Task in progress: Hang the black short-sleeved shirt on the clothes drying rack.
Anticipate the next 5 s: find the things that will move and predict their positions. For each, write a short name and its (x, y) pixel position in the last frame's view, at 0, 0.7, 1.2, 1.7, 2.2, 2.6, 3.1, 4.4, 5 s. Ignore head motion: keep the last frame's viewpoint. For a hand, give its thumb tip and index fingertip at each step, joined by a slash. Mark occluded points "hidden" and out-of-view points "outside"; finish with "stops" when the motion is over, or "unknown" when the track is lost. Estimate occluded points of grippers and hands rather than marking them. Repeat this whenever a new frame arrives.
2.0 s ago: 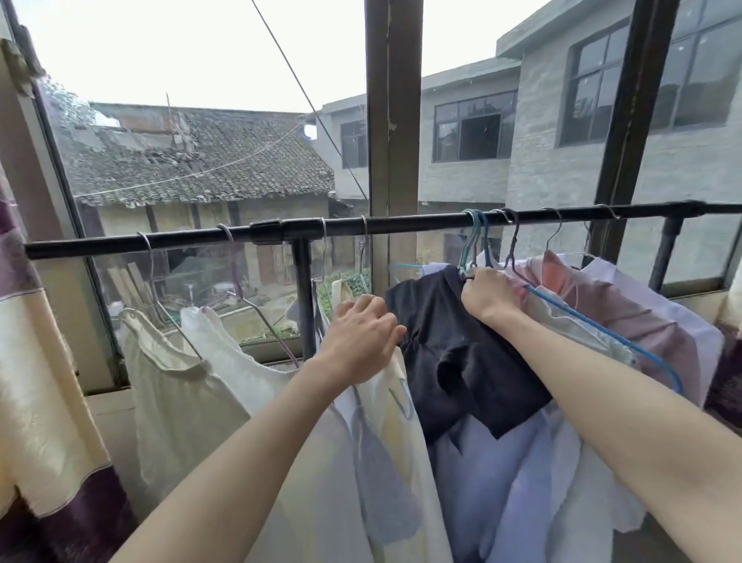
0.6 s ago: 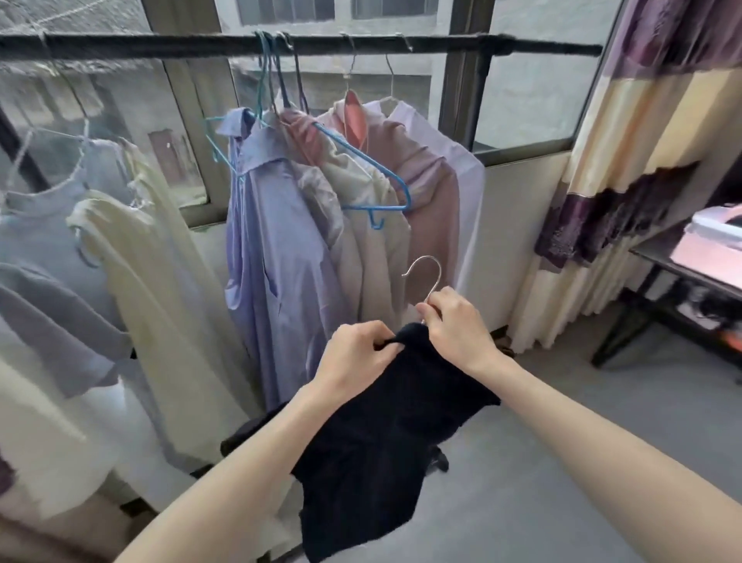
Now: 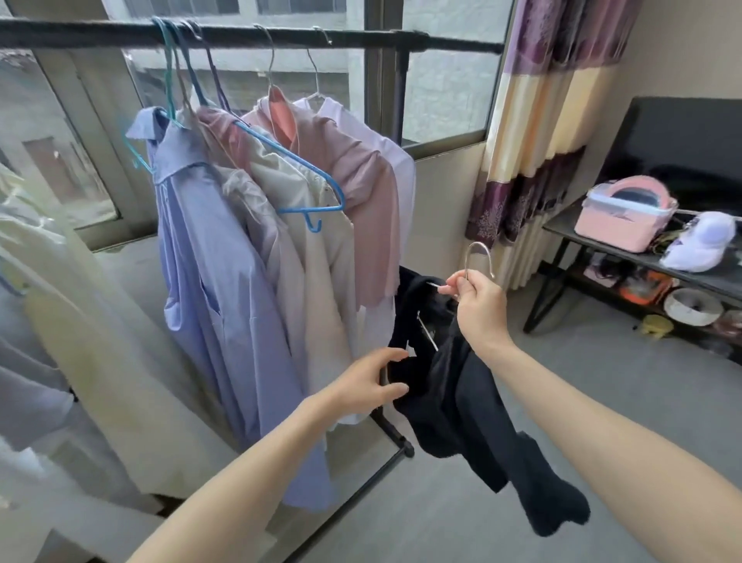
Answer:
black short-sleeved shirt: (464, 400) (430, 404) (414, 388) (423, 366) (405, 394) (399, 368) (389, 378) (432, 389) (430, 390)
white wire hanger: (461, 290) (459, 316) (436, 306) (452, 296) (454, 293) (453, 286) (448, 285) (469, 283) (468, 290)
left hand: (404, 385)/(407, 350) (386, 336)/(370, 343) (365, 322)/(342, 317) (355, 309)/(336, 303) (344, 329)/(318, 316) (327, 330)/(316, 315) (332, 336)/(313, 322) (386, 330)/(398, 283) (380, 300)/(380, 303)
right hand: (461, 277)/(445, 287) (470, 311)/(471, 318) (438, 315)/(434, 318) (451, 286)/(453, 299) (454, 277)/(453, 293) (452, 268)/(452, 288) (451, 266)/(448, 287) (469, 265)/(464, 285) (468, 272)/(463, 292)

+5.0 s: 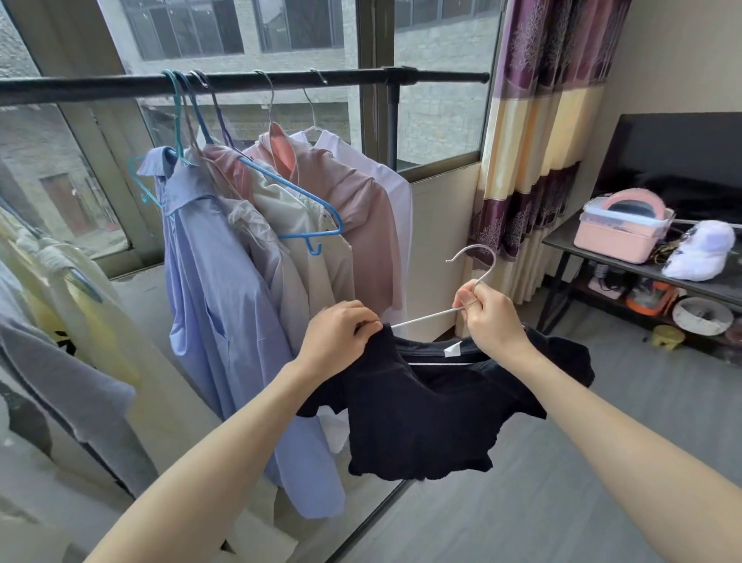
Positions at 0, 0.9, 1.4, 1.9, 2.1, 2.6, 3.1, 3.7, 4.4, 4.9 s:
black short-sleeved shirt: (429, 406) (428, 418) (414, 397) (407, 401) (418, 397) (397, 411) (425, 412) (476, 409) (428, 446) (440, 416)
white wire hanger: (461, 306) (452, 301) (412, 277) (422, 291) (422, 286) (431, 303) (486, 299) (486, 305) (467, 308) (458, 310)
left hand: (377, 318)/(377, 322) (375, 314)/(372, 320) (340, 296)/(345, 300) (349, 305)/(351, 309) (352, 308)/(356, 310) (355, 315)/(357, 312) (332, 342)/(327, 325) (433, 358)/(438, 345) (434, 369)/(415, 360) (395, 327)/(383, 341)
right hand: (461, 289)/(457, 308) (513, 283)/(507, 271) (581, 336)/(563, 324) (520, 305)/(524, 294) (501, 316)/(522, 290) (469, 307)/(468, 282) (493, 275)/(480, 294) (490, 281)/(483, 302) (460, 281)/(457, 305) (451, 288)/(445, 302)

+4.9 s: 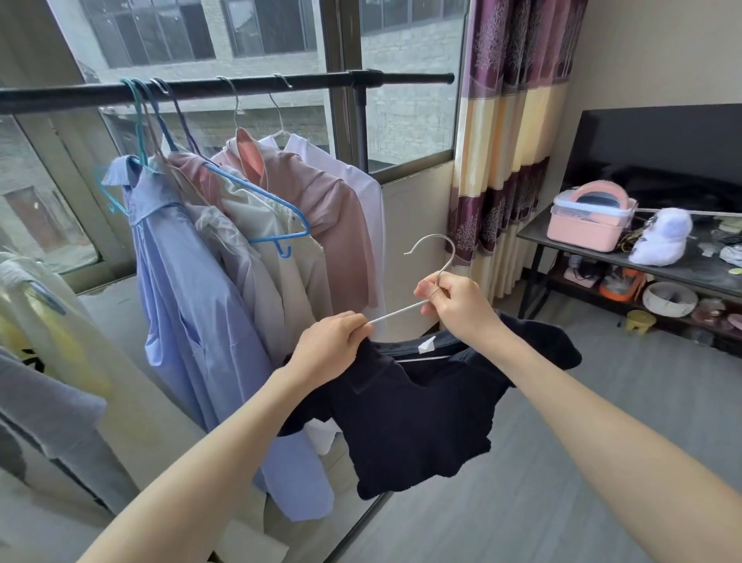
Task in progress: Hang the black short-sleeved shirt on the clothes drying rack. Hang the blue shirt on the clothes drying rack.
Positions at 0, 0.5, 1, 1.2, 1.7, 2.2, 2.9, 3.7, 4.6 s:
black short-sleeved shirt: (417, 406) (400, 398) (391, 406) (384, 408) (386, 427) (263, 406) (123, 309) (92, 323) (92, 323)
white wire hanger: (427, 302) (415, 292) (404, 297) (404, 304) (313, 325) (173, 255) outside outside outside
blue button-up shirt: (203, 319) (203, 319) (203, 319) (203, 319) (203, 319) (203, 319) (203, 319) (176, 290) (254, 266)
teal plastic hanger: (139, 165) (139, 165) (139, 165) (139, 165) (139, 165) (139, 165) (139, 165) (131, 171) (179, 146)
left hand: (368, 322)/(358, 337) (346, 307)/(351, 320) (334, 317)/(339, 325) (333, 320)/(339, 329) (263, 341)/(272, 340) (79, 298)/(75, 296) (11, 249)/(19, 248) (64, 215)/(52, 243) (77, 204)/(72, 190)
right hand: (419, 281)/(415, 295) (460, 303)/(464, 288) (454, 315)/(444, 293) (475, 305)/(461, 285) (337, 326)/(338, 350) (187, 257)/(165, 265) outside/(4, 183) (158, 185)/(161, 161) (218, 148)/(221, 148)

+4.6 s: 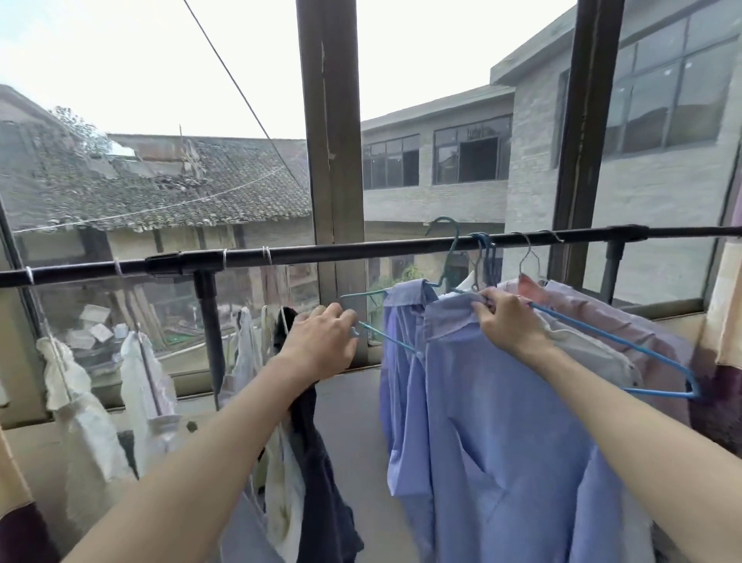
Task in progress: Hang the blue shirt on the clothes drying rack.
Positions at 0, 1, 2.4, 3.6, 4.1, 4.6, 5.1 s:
blue button-up shirt: (493, 435) outside outside outside outside outside outside
teal plastic hanger: (441, 293) (614, 479) (634, 503) (641, 531) (662, 554) (686, 540) (721, 544)
left hand: (358, 333)/(355, 318) (555, 502)/(551, 485) (525, 477)/(489, 467) outside (503, 542)/(502, 553) outside (488, 541)/(469, 536)
right hand: (476, 301)/(476, 298) (601, 459)/(602, 471) (629, 481)/(644, 483) (622, 516)/(643, 546) (643, 531)/(658, 558) (669, 518)/(691, 558) (712, 523)/(713, 550)

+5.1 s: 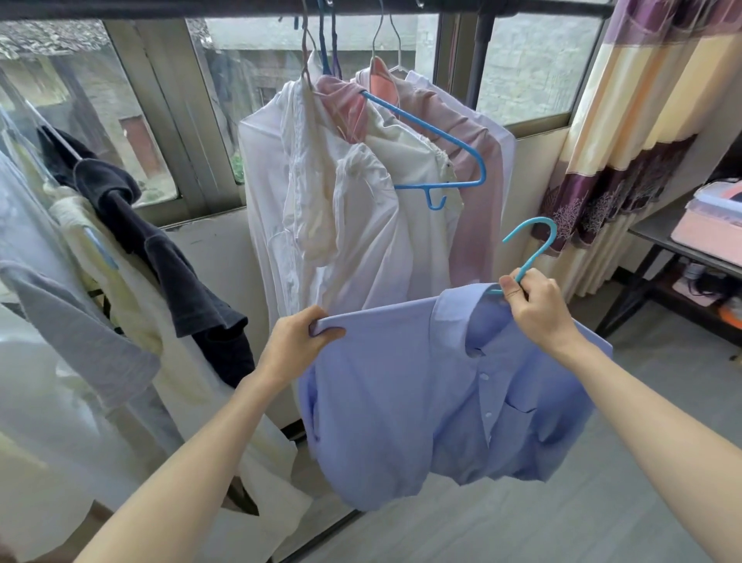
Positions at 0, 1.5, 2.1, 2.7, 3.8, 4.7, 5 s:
blue button-up shirt: (441, 389) (426, 386) (413, 372) (413, 386) (423, 392) (430, 381) (434, 394)
teal plastic hanger: (508, 288) (449, 271) (399, 258) (420, 268) (438, 275) (456, 254) (488, 291)
left hand: (340, 329)/(324, 330) (377, 281)/(373, 299) (333, 278)/(325, 293) (347, 284)/(346, 299) (366, 288)/(371, 298) (321, 285)/(328, 279) (340, 299)/(352, 294)
right hand: (505, 274)/(504, 294) (553, 286)/(542, 264) (598, 295)/(586, 294) (506, 274)/(493, 283) (474, 267)/(460, 258) (539, 283)/(529, 292) (517, 281)/(509, 262)

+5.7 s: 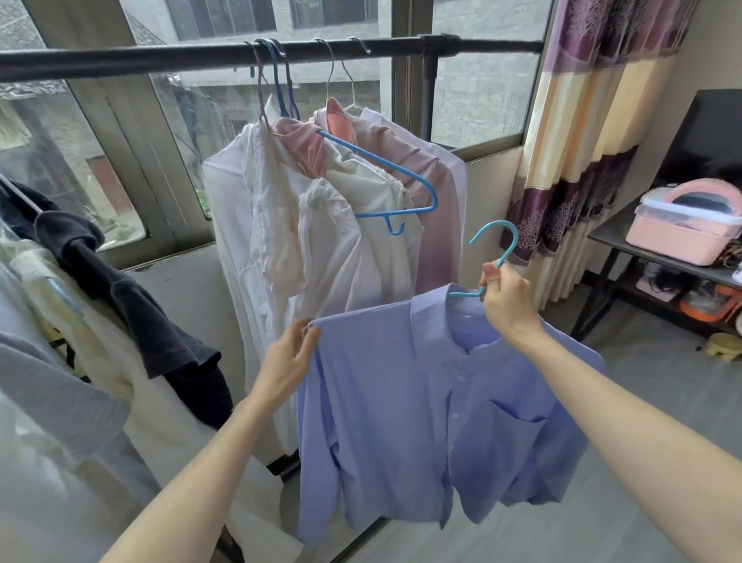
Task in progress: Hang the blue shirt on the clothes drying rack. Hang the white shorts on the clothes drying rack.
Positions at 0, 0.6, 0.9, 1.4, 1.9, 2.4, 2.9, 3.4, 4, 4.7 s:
blue button-up shirt: (435, 412) (450, 419) (449, 410) (395, 403) (378, 409) (335, 360) (204, 287) (156, 325) (177, 338) (177, 338)
teal plastic hanger: (485, 291) (501, 297) (468, 295) (401, 272) (373, 295) (244, 226) (76, 126) (26, 160) (32, 160) (32, 160)
white garment on a wire hanger: (296, 238) (296, 238) (296, 238) (296, 238) (296, 238) (296, 238) (296, 238) (296, 238) (296, 238) (222, 251)
left hand: (318, 327)/(317, 321) (305, 345)/(318, 342) (372, 319)/(371, 311) (340, 289)/(329, 303) (316, 303)/(301, 316) (209, 234)/(190, 221) (87, 222)/(82, 212) (32, 206)/(49, 202) (203, 209)/(198, 222) (240, 183)/(205, 147)
right hand: (489, 262)/(480, 280) (506, 269)/(500, 286) (466, 263)/(467, 283) (523, 303)/(515, 325) (395, 304)/(385, 299) (261, 235)/(280, 252) (78, 129)/(97, 144) (34, 147)/(53, 180) (299, 163)/(302, 149) (293, 156)/(313, 185)

